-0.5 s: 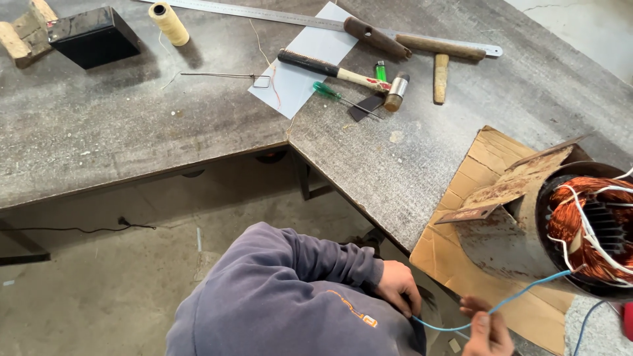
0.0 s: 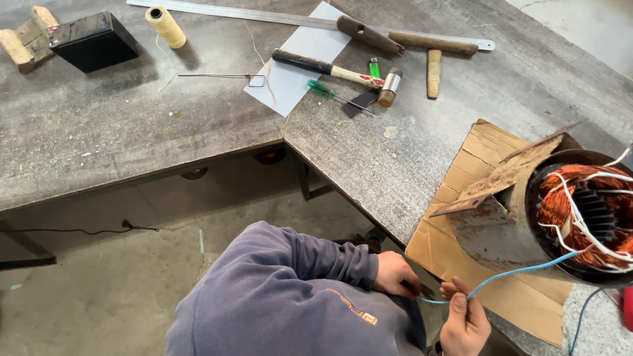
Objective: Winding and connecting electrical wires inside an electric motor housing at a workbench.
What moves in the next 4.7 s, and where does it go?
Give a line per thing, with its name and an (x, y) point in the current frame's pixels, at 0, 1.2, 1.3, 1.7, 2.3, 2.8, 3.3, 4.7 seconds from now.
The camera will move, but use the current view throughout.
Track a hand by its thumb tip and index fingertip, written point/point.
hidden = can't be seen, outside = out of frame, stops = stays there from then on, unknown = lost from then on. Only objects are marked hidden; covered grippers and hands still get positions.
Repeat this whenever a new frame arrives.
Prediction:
light blue lead wire: (494, 278) (502, 291) (492, 276) (476, 267) (512, 343) outside outside hidden
left hand: (410, 299)/(416, 295) (404, 304)/(410, 303) (400, 307)/(407, 305) (412, 310)/(409, 298) outside/(458, 349) outside outside outside
right hand: (459, 293)/(461, 279) (453, 303)/(447, 288) (454, 300)/(452, 284) (498, 346)/(495, 333) outside outside outside outside

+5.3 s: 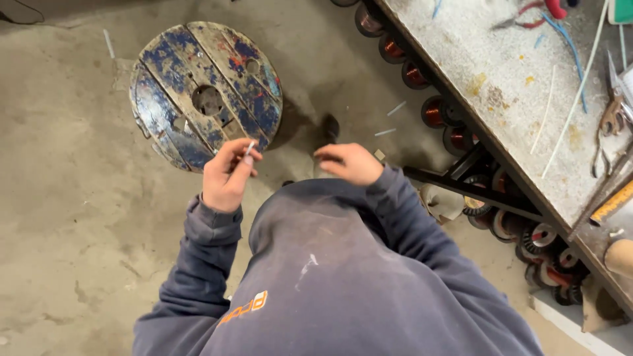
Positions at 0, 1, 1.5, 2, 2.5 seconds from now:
bent white insulating sleeve: (249, 149) (215, 28) (224, 17) (223, 24) (219, 27)
left hand: (249, 159)/(253, 141) outside outside outside outside
right hand: (323, 167)/(317, 154) outside outside outside outside

